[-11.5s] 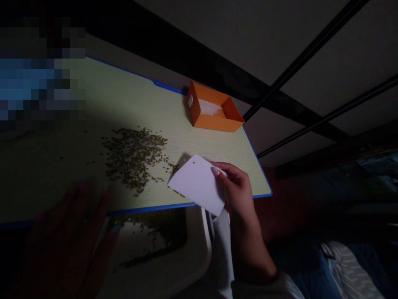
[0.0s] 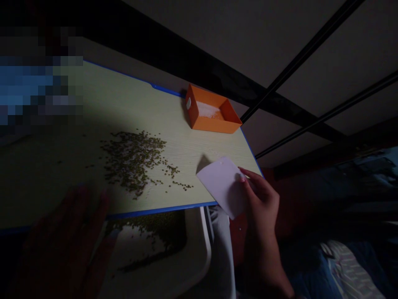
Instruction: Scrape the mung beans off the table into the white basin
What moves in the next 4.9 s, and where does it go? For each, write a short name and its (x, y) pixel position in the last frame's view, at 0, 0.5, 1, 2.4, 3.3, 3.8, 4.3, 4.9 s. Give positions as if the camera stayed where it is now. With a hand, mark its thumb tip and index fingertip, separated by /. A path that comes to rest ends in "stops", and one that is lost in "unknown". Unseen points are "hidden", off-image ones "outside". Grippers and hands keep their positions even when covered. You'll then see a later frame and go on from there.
white plastic scraper: (223, 184) (207, 185) (203, 189) (205, 186) (204, 184) (199, 186) (190, 190) (184, 181)
right hand: (240, 178)/(240, 172) (222, 175)/(220, 170) (220, 178)/(217, 173) (223, 178)/(222, 172) (221, 174)/(221, 168) (217, 176)/(215, 170) (205, 175)/(202, 170) (200, 168)/(197, 163)

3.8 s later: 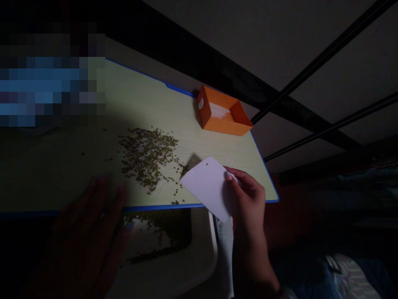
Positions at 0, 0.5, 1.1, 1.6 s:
white plastic scraper: (209, 185) (201, 188) (196, 179) (190, 186)
left hand: (130, 231)/(126, 194) (131, 232)/(127, 194) (125, 231)/(125, 194) (121, 233)/(124, 197)
right hand: (227, 177)/(226, 171) (215, 175)/(213, 170) (212, 168)/(209, 163) (208, 176)/(206, 170)

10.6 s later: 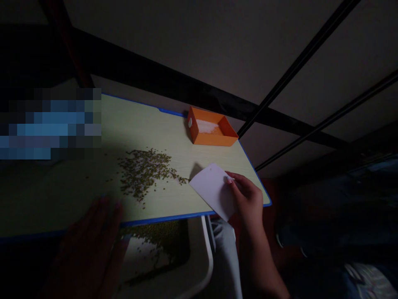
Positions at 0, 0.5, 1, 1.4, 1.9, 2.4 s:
white plastic scraper: (214, 189) (215, 186) (212, 179) (211, 187) (208, 192) (200, 196)
left hand: (120, 246)/(122, 212) (122, 244)/(122, 211) (123, 245)/(121, 212) (123, 244)/(121, 211) (122, 247)/(122, 212) (131, 249)/(127, 211)
right hand: (227, 180)/(226, 176) (229, 179)/(228, 174) (226, 172)/(225, 169) (224, 177)/(222, 174) (221, 181)/(219, 177) (212, 183)/(210, 179)

